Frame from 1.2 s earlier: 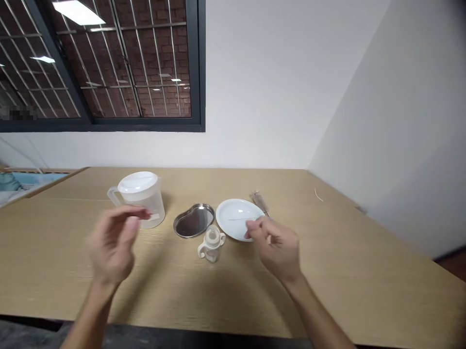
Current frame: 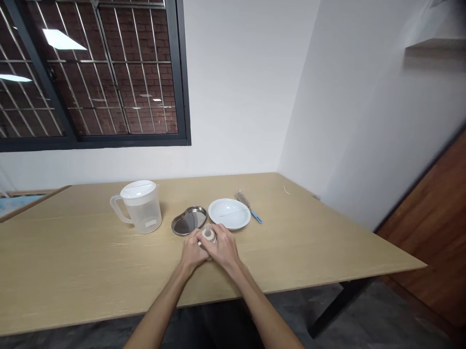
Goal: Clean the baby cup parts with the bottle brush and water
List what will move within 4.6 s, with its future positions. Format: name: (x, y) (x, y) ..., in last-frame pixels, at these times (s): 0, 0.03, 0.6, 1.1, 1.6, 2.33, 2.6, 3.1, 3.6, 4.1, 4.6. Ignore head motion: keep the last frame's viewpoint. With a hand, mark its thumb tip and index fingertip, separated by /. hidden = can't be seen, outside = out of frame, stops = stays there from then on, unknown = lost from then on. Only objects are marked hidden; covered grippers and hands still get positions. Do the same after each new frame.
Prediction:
baby cup body with white handles: (208, 244) (207, 246) (208, 252) (209, 254) (211, 254) (212, 254) (212, 252) (211, 251) (210, 251) (213, 255) (212, 255)
clear dome cap: (208, 234) (208, 235) (210, 240) (211, 237) (224, 228) (236, 219) (238, 219) (244, 222) stops
right hand: (202, 236)/(206, 230) (202, 236)/(206, 231) (200, 242)/(211, 240) (202, 240)/(213, 239) unknown

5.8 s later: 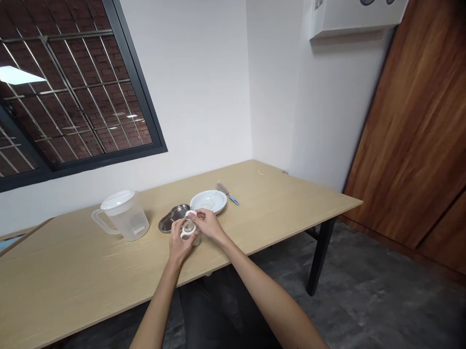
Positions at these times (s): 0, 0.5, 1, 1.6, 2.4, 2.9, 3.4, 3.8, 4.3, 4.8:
white screw collar ring: (191, 214) (189, 217) (184, 222) (185, 218) (195, 208) (210, 200) (212, 199) (208, 205) (194, 229) (190, 223)
clear silicone nipple: (191, 209) (190, 211) (184, 216) (184, 222) (185, 222) (185, 222) (184, 222) (183, 222) stops
left hand: (196, 230)/(188, 220) (186, 227)/(185, 223) stops
right hand: (189, 214)/(188, 215) (187, 217)/(189, 210) (182, 223)/(185, 213) (183, 218)/(183, 216) (195, 204)/(193, 206) (206, 200)/(208, 196) (208, 197)/(210, 194) (202, 204)/(203, 200) (185, 228)/(189, 225) (180, 221)/(184, 221)

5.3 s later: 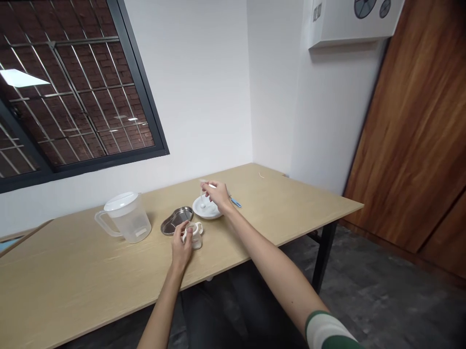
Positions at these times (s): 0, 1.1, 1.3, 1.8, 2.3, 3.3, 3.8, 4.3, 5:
white screw collar ring: (211, 187) (229, 200) (229, 200) (233, 201) (229, 200) (221, 198) (223, 198) (218, 201) (206, 216)
right hand: (201, 184)/(202, 187) (225, 197)/(227, 199) (226, 198)/(228, 199) (230, 199)/(232, 200) unknown

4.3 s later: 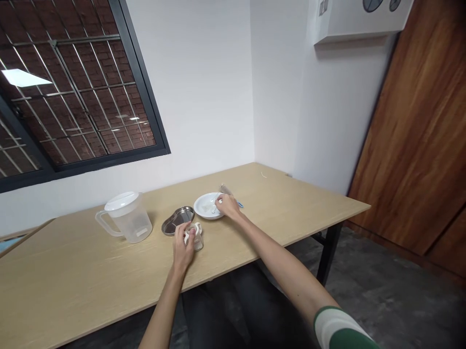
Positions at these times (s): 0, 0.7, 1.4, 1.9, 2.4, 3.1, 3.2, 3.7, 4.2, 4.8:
white screw collar ring: (220, 202) (208, 216) (222, 197) (220, 205) (220, 207) stops
clear silicone nipple: (189, 228) (192, 226) (191, 228) hidden hidden (208, 208) stops
left hand: (192, 229)/(192, 224) (194, 231)/(187, 223) (194, 230)/(187, 223) (203, 237)/(190, 223) (203, 236)/(190, 223) (182, 231)/(184, 230) (179, 230)/(182, 234) (185, 231)/(186, 243) (192, 231)/(192, 242) (195, 232)/(196, 237)
right hand: (214, 201)/(217, 199) (197, 216)/(199, 216) (217, 196)/(219, 193) (217, 204)/(220, 200) (218, 205)/(221, 200) (238, 196)/(241, 195) (238, 196)/(241, 193) (235, 199)/(238, 195) (239, 192)/(242, 191) (243, 191)/(245, 194)

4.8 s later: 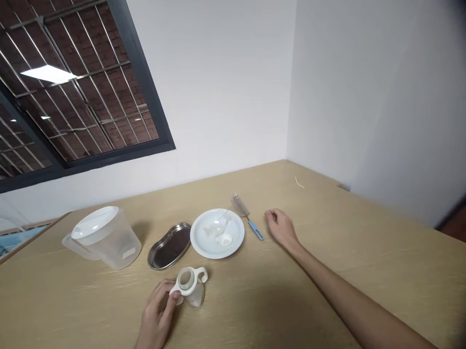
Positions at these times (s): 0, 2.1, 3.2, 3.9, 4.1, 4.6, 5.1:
translucent pitcher with white lid: (106, 238) (137, 271) (155, 259) (163, 255) stops
left hand: (177, 290)/(180, 293) (100, 246)/(89, 263) (141, 246)/(130, 249) (159, 248)/(146, 249) (162, 251)/(149, 251) (167, 253)/(153, 253) (157, 251)/(144, 250)
right hand: (262, 212)/(265, 215) (263, 214)/(263, 221) (261, 216)/(264, 226) stops

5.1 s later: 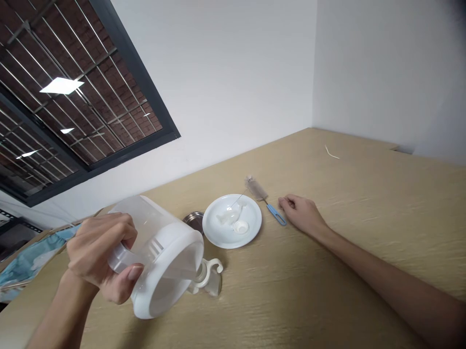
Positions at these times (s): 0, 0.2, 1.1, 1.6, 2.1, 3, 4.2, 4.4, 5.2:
translucent pitcher with white lid: (154, 255) (155, 255) hidden hidden hidden (193, 191) (201, 192) (188, 200) (202, 193)

